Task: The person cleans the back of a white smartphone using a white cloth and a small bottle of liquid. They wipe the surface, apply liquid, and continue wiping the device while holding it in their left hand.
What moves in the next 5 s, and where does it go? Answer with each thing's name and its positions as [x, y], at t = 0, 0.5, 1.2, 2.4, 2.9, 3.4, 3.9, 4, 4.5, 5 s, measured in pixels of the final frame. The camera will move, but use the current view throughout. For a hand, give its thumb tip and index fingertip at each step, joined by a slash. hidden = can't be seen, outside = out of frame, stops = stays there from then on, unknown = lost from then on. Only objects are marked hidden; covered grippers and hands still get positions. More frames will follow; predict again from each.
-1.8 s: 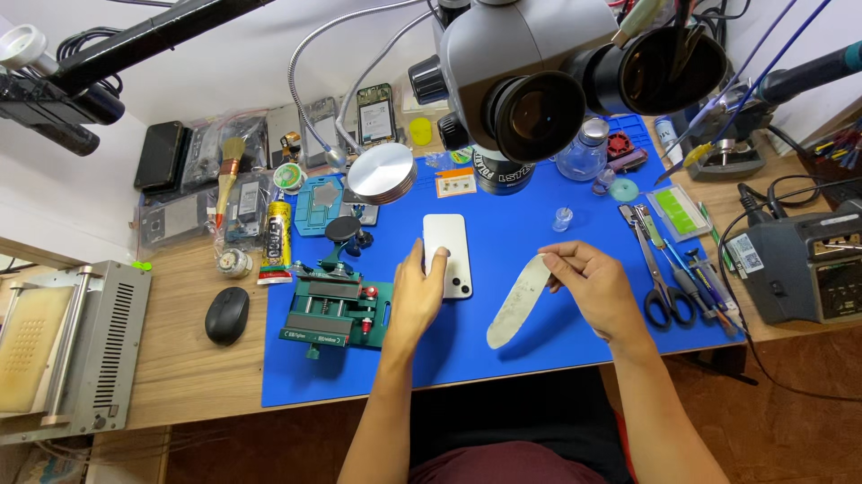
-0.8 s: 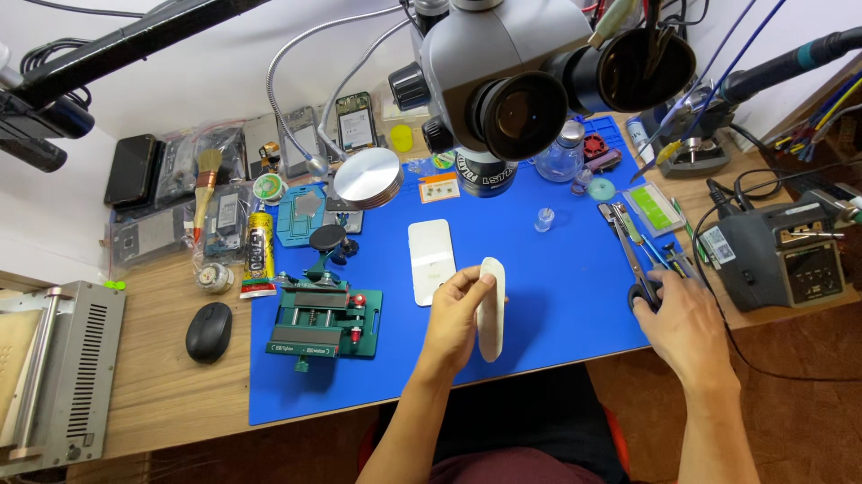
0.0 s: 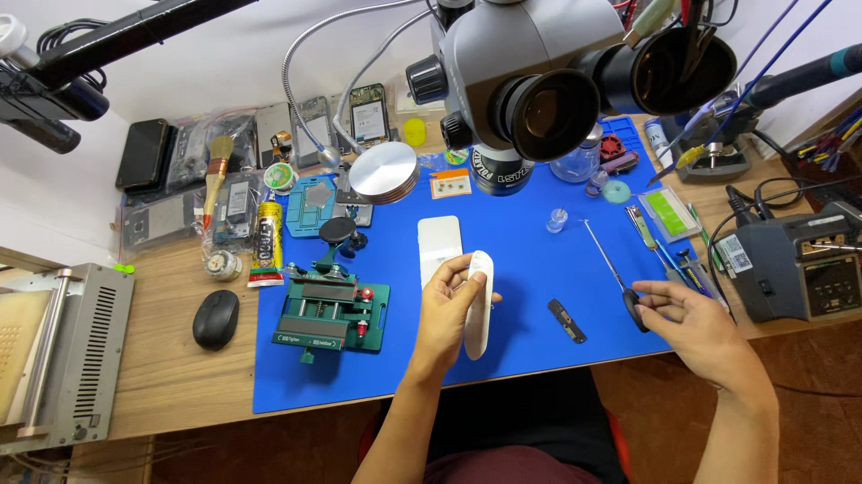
white oblong flat strip: [478, 305] [474, 295] [458, 298] [528, 281] [480, 297] [465, 307] [471, 319] [471, 320] [471, 321] [475, 309]
black-handled scissors: [621, 285] [581, 307] [561, 311] [605, 264] [597, 279] [514, 303] [488, 301] [488, 301] [497, 300] [505, 299]
small flat black phone part: [567, 320] [567, 320] [567, 320] [623, 235] [620, 245] stops
left hand: [482, 274]/[479, 256] [506, 273]/[489, 250] [478, 259]/[482, 266] [548, 263]/[562, 257] [478, 267]/[484, 259] [468, 279]/[471, 284] [473, 287]/[480, 295] [472, 285]/[481, 295] [479, 282]/[485, 289] [490, 289]/[493, 294]
right hand: [639, 309]/[632, 289] [609, 330]/[593, 299] [591, 329]/[577, 304] [629, 256]/[626, 241] [613, 301]/[617, 280] [509, 352]/[508, 295] [491, 338]/[490, 293] [492, 338]/[490, 294] [503, 333]/[499, 294] [505, 335]/[503, 299]

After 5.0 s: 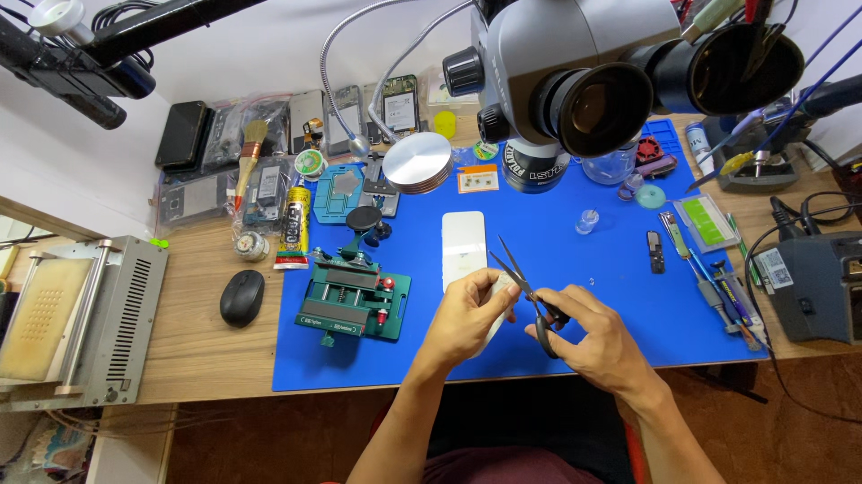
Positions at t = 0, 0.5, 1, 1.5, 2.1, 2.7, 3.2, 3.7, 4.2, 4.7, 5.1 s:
white oblong flat strip: [500, 305] [497, 298] [466, 286] [456, 293] [481, 260] [490, 244] [500, 236] [509, 241] [512, 249] [512, 259] [518, 275]
black-handled scissors: [532, 297] [544, 301] [530, 299] [526, 306] [553, 302] [553, 302] [551, 308] [553, 309] [550, 312] stops
left hand: [517, 287]/[519, 292] [517, 294]/[519, 282] [498, 337]/[493, 269] [500, 276]/[507, 275] [524, 271]/[525, 261] [522, 263]/[509, 250] [521, 263]/[520, 241] [528, 271]/[527, 246] [529, 280]/[528, 271] [515, 273]/[516, 252] [515, 267]/[508, 286]
right hand: [529, 333]/[529, 297] [540, 328]/[538, 298] [521, 323]/[514, 301] [519, 332]/[511, 310] [544, 330]/[536, 310] [544, 329]/[536, 313] [542, 332]/[534, 317] [543, 329]/[534, 314] [540, 330]/[531, 313] stops

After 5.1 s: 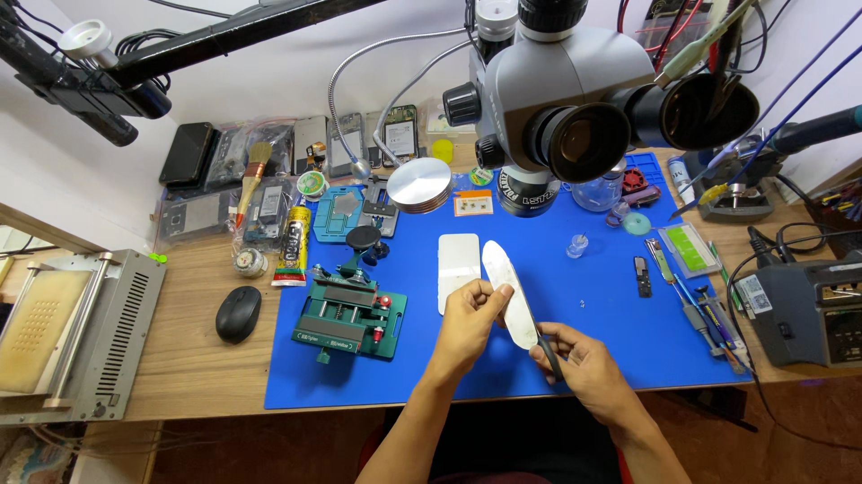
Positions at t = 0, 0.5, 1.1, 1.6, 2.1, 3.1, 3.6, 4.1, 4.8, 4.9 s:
white oblong flat strip: [510, 294] [509, 300] [512, 305] [520, 310] [521, 312] [500, 306] [498, 286] [474, 278] [473, 263] [474, 263]
black-handled scissors: [541, 336] [537, 334] [536, 326] [539, 318] [540, 318] [547, 314] [563, 311] [538, 316] stops
left hand: [508, 287]/[501, 305] [508, 295]/[498, 311] [516, 310]/[504, 323] [523, 321]/[513, 332] [525, 323]/[515, 334] [502, 304]/[496, 311] [475, 294]/[469, 269] [493, 286]/[493, 272] [501, 279]/[486, 251] [502, 278]/[488, 252]
right hand: [532, 352]/[524, 327] [532, 352]/[520, 328] [531, 347]/[521, 326] [537, 338]/[525, 323] [536, 340]/[525, 321] [544, 346]/[534, 321] [560, 337]/[549, 317] [535, 343]/[525, 324] [531, 350]/[525, 330] [531, 351]/[523, 330]

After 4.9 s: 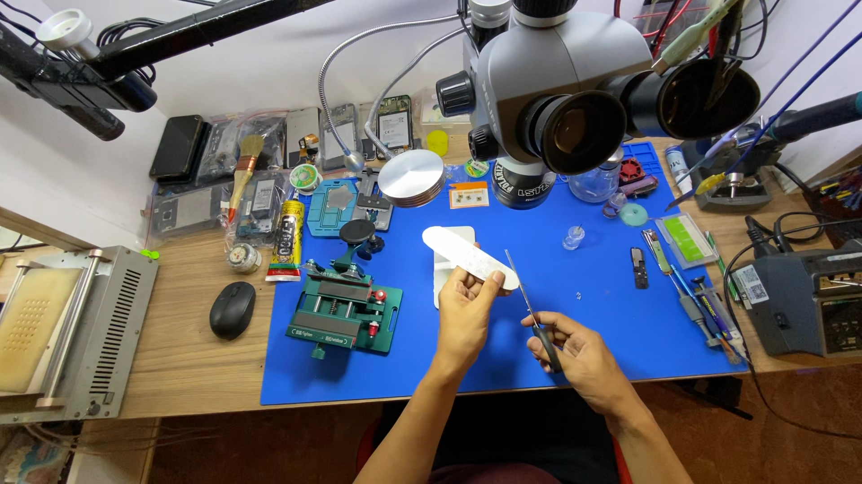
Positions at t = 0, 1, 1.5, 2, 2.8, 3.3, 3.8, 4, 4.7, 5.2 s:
white oblong flat strip: [470, 257] [476, 249] [483, 249] [485, 249] [495, 253] [499, 263] [501, 269] [505, 273] [449, 271] [451, 268]
black-handled scissors: [533, 316] [533, 319] [535, 320] [533, 321] [542, 322] [542, 323] [543, 323] [543, 324] [640, 304] [633, 291]
left hand: [498, 272]/[484, 245] [499, 270]/[500, 255] [503, 273]/[497, 244] [502, 271]/[484, 232] [511, 277]/[498, 246] [516, 288]/[510, 257] [520, 292]/[517, 267] [523, 294]/[520, 271] [450, 276]/[460, 283] [447, 274]/[461, 280]
right hand: [527, 345]/[520, 323] [528, 344]/[520, 326] [528, 345]/[521, 329] [529, 345]/[523, 331] [539, 348]/[531, 330] [539, 344]/[527, 328] [533, 343]/[527, 329] [532, 342]/[527, 327] [628, 324]/[650, 313] [552, 304]/[565, 295]

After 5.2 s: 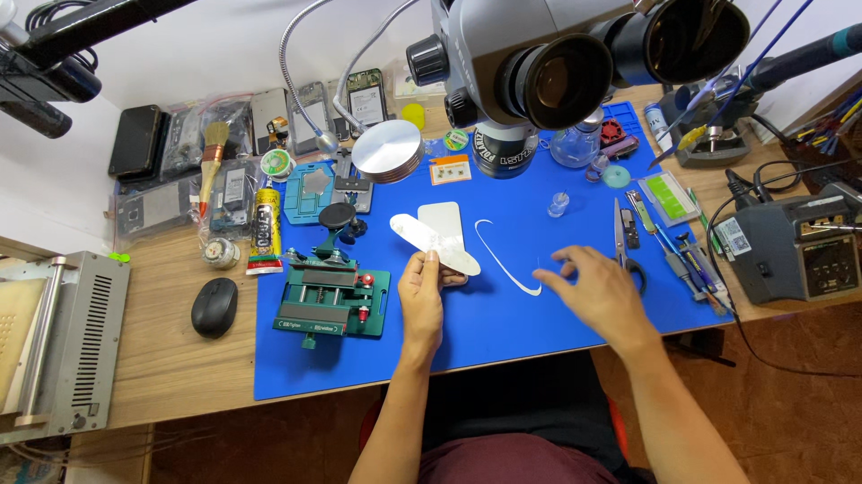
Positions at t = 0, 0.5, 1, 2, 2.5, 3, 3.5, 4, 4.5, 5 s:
white smartphone: [442, 235] [442, 235] [442, 235] [442, 234] [436, 251] [430, 241] [423, 246] [426, 251] stops
white oblong flat strip: [435, 245] [434, 246] [540, 236] [517, 252] [517, 252] [516, 260] [507, 249] [493, 239] [473, 243] hidden
left hand: [432, 252]/[447, 257] [441, 255]/[436, 252] [440, 254]/[424, 234] [469, 242]/[412, 220] [404, 232]/[455, 218] [399, 219]/[444, 207] [392, 226]/[441, 213] [400, 229]/[449, 220] stops
right hand: [539, 273]/[552, 263] [662, 221]/[672, 210] [545, 225]/[552, 220] [471, 270]/[458, 250] [483, 255]/[468, 256] [509, 261]/[515, 245] [509, 259]/[515, 234] [491, 235]/[486, 222] [465, 225]/[464, 229] [475, 217]/[472, 204]

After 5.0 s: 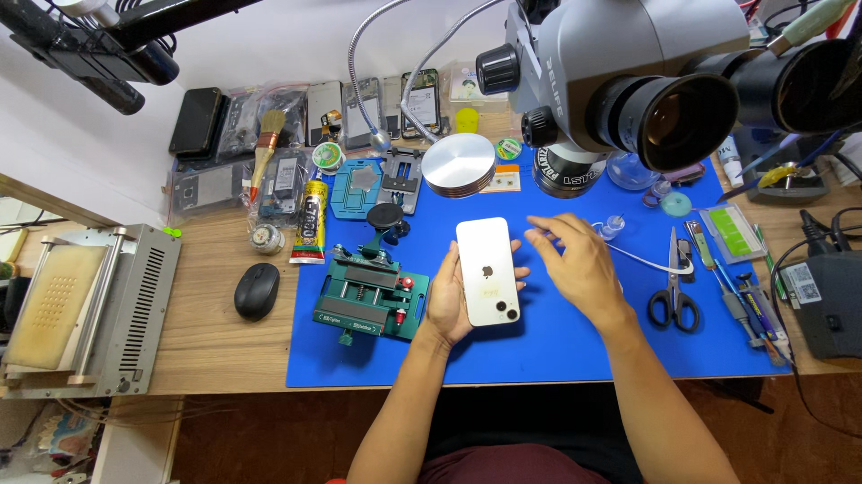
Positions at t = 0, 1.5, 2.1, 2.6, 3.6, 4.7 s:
white oblong flat strip: hidden [559, 240] [580, 257] [580, 257] [580, 257] [554, 234]
thin curved white offcut: [640, 258] [640, 258] [632, 267] [627, 273] [628, 276] [702, 256]
right hand: [530, 235]/[528, 220] [560, 246]/[569, 219] [588, 260]/[589, 236] [620, 277]/[621, 270] [625, 273]/[629, 277] [552, 239]/[558, 234]

